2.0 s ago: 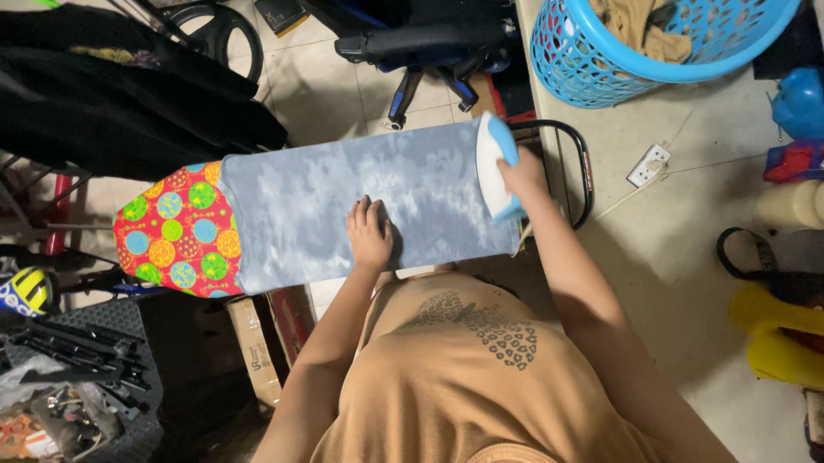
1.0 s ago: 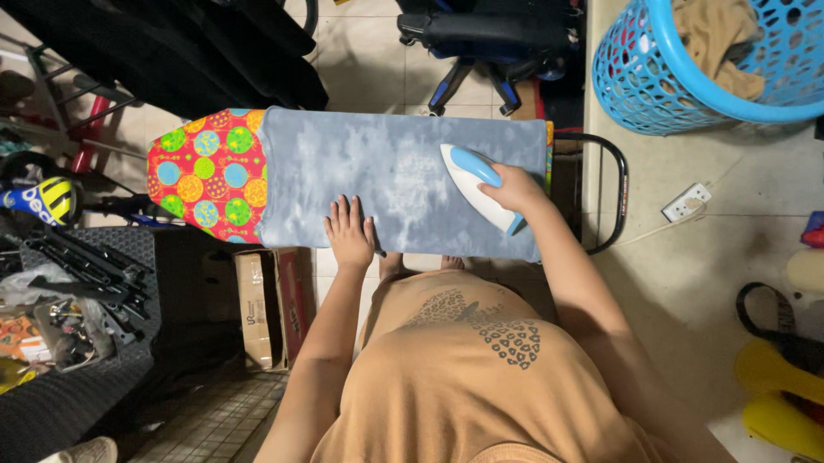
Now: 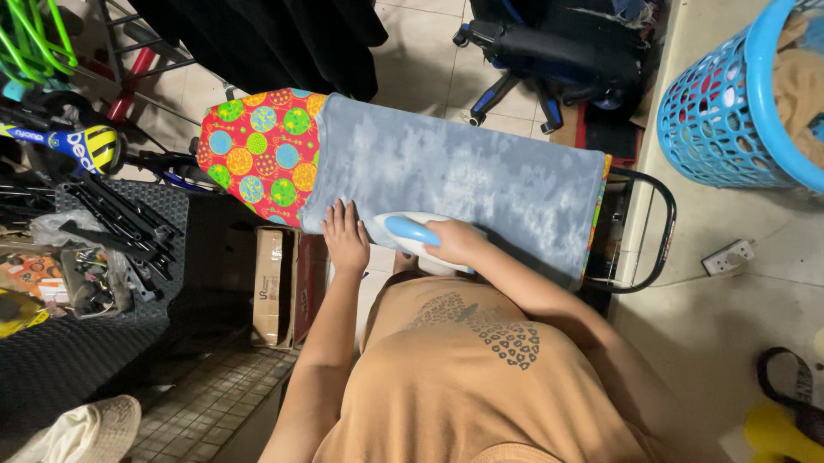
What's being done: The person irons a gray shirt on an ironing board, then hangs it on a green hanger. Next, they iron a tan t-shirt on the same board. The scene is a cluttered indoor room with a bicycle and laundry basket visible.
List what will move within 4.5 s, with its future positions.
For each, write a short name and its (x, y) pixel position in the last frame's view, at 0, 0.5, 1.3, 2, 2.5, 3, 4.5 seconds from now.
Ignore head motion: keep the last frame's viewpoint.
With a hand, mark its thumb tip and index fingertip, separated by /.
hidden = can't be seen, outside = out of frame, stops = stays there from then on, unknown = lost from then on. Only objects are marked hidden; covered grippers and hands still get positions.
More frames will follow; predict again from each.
blue and white iron: (421, 239) (487, 222) (541, 215) (512, 179) (607, 221) (634, 248) (683, 223)
left hand: (359, 223)/(348, 201) (386, 203)/(375, 180) (417, 192)/(413, 169) (443, 193)/(441, 169) (489, 204)/(492, 179) (519, 215)/(523, 191) (401, 210)/(387, 193)
right hand: (428, 249)/(428, 232) (486, 226)/(492, 211) (539, 215)/(549, 204) (513, 177)/(529, 166) (610, 219)/(615, 222) (637, 247)/(640, 250) (589, 246)/(621, 225)

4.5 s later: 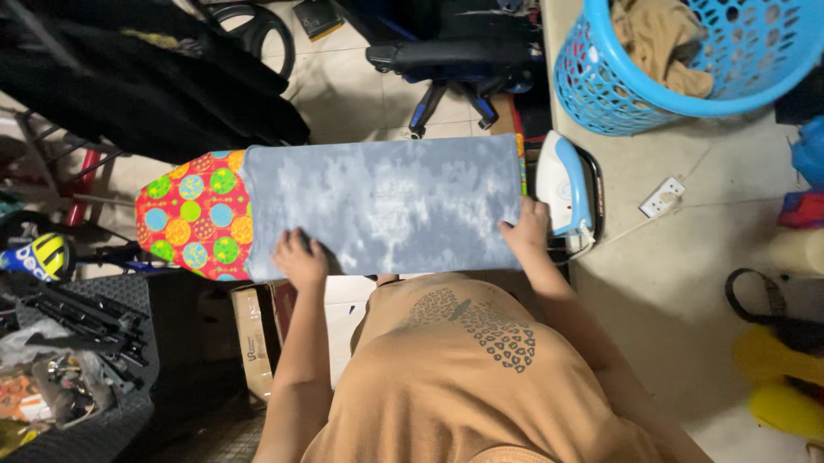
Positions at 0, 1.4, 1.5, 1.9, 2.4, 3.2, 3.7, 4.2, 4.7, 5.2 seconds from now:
blue and white iron: (565, 189) (565, 189) (565, 189) (565, 189) (565, 189) (565, 189) (565, 189) (552, 195) (481, 193) (487, 171)
gray tie-dye shirt: (386, 207) (399, 199) (399, 198) (391, 196) (391, 204) (374, 197) (365, 194) stops
left hand: (314, 241)/(295, 229) (260, 174)/(262, 168) (259, 162)/(261, 157) (252, 158)/(255, 161) (252, 159)/(250, 163) (264, 219)/(242, 217) (285, 232)/(270, 221) (395, 239)/(387, 221) (380, 231)/(368, 211) (382, 232)/(371, 209)
right hand: (501, 224)/(522, 197) (534, 125)/(525, 121) (534, 118)/(527, 115) (511, 105)/(516, 101) (512, 117)/(521, 107) (500, 196)/(511, 177) (511, 196)/(521, 178) (556, 196)/(571, 186) (478, 190)/(497, 178) (486, 167)/(504, 156)

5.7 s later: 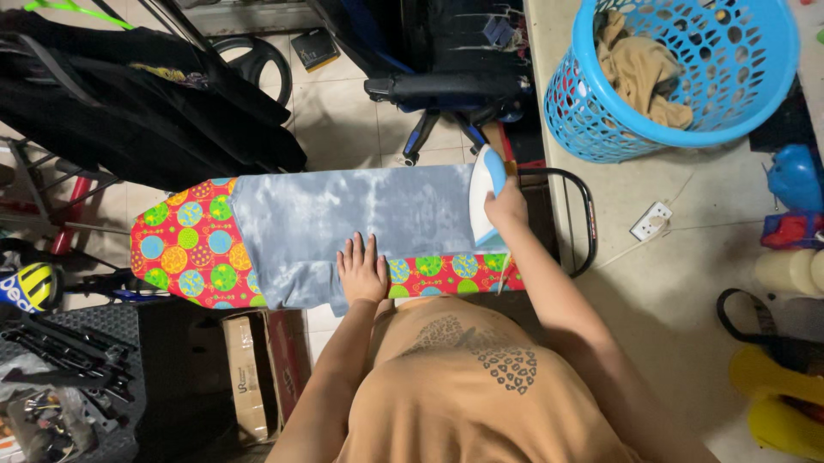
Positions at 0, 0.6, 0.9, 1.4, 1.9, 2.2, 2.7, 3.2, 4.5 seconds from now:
blue and white iron: (489, 197) (491, 216) (492, 194) (489, 210) (473, 221) (443, 208) (405, 228) (367, 223) (268, 215)
left hand: (381, 256)/(370, 234) (380, 257)/(369, 234) (380, 258)/(369, 234) (378, 256)/(368, 233) (375, 256)/(364, 233) (361, 251)/(352, 234) (263, 240)/(241, 234) (252, 247)/(248, 261) (253, 275)/(246, 284)
right hand: (489, 191)/(508, 181) (494, 216)/(510, 207) (494, 190)/(510, 180) (493, 211)/(510, 193) (477, 224)/(489, 209) (448, 211)/(459, 188) (413, 229)/(421, 213) (378, 227)/(379, 206) (282, 214)/(279, 197)

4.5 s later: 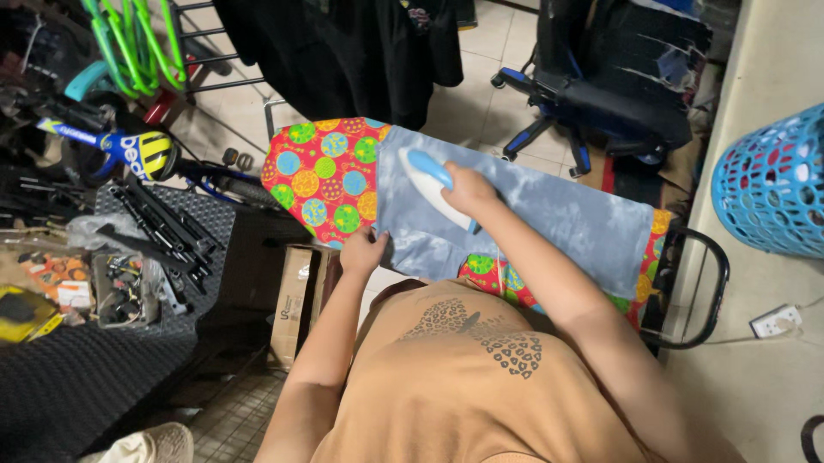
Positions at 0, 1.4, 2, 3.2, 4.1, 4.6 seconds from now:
blue and white iron: (436, 188) (424, 170) (482, 204) (471, 222) (521, 216) (481, 247)
left hand: (386, 234)/(373, 240) (382, 242)/(371, 245) (384, 242)/(372, 245) (386, 240)/(375, 243) (400, 227)/(383, 229) (409, 161)/(408, 157)
right hand: (446, 190)/(447, 173) (431, 170)/(437, 146) (491, 208)/(499, 187) (480, 226)/(484, 203) (527, 219)/(538, 203) (493, 253)/(495, 234)

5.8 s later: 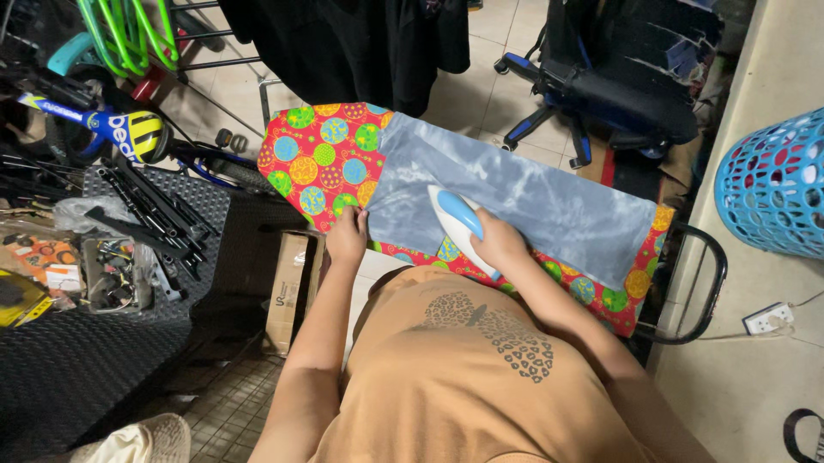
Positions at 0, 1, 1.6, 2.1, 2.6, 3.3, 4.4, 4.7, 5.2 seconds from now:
blue and white iron: (463, 230) (409, 222) (423, 210) (414, 238) (398, 229) (405, 200) (481, 216) (459, 223) (422, 222)
gray tie-dye shirt: (500, 206) (502, 202) (507, 201) (503, 199) (503, 199) (504, 203) (509, 200) (498, 189) (501, 197)
left hand: (365, 212)/(356, 215) (360, 217)/(350, 212) (360, 221)/(348, 213) (328, 230)/(320, 226) (329, 224)/(321, 221) (368, 220)/(354, 214) (382, 257)/(382, 246) (398, 282)/(395, 279) (400, 292)/(394, 287)
right hand: (474, 234)/(476, 213) (418, 228)/(417, 209) (431, 213)/(431, 194) (424, 240)/(419, 222) (412, 233)/(407, 213) (415, 197)/(418, 182) (483, 218)/(490, 198) (465, 225)/(461, 205) (436, 221)/(422, 205)

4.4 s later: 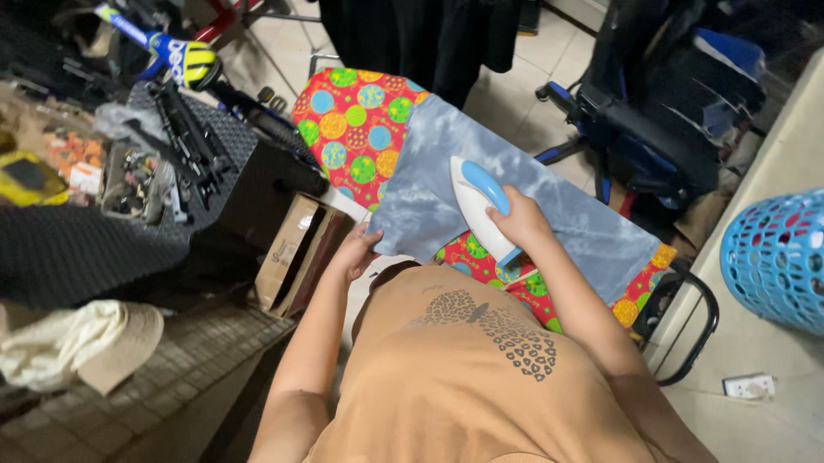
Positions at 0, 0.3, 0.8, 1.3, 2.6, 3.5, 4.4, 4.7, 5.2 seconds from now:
blue and white iron: (485, 208) (463, 210) (428, 206) (434, 199) (447, 182) (434, 155) (560, 221) (666, 322) (716, 360)
gray tie-dye shirt: (515, 199) (507, 188) (508, 199) (520, 202) (526, 207) (517, 209) (531, 221) (541, 235) (559, 250)
left hand: (381, 231)/(383, 222) (389, 261)/(387, 258) (389, 273)/(383, 268) (392, 248)/(378, 242) (402, 204)/(389, 194) (399, 197)/(390, 198) (468, 219)/(463, 211) (549, 261)/(548, 253) (591, 310)/(588, 302)
right hand: (487, 210)/(497, 194) (469, 213)/(469, 194) (441, 207)/(431, 189) (440, 203)/(436, 187) (458, 184)/(458, 169) (445, 155)/(448, 140) (568, 225)/(581, 219) (666, 325)/(682, 325) (714, 362)/(731, 367)

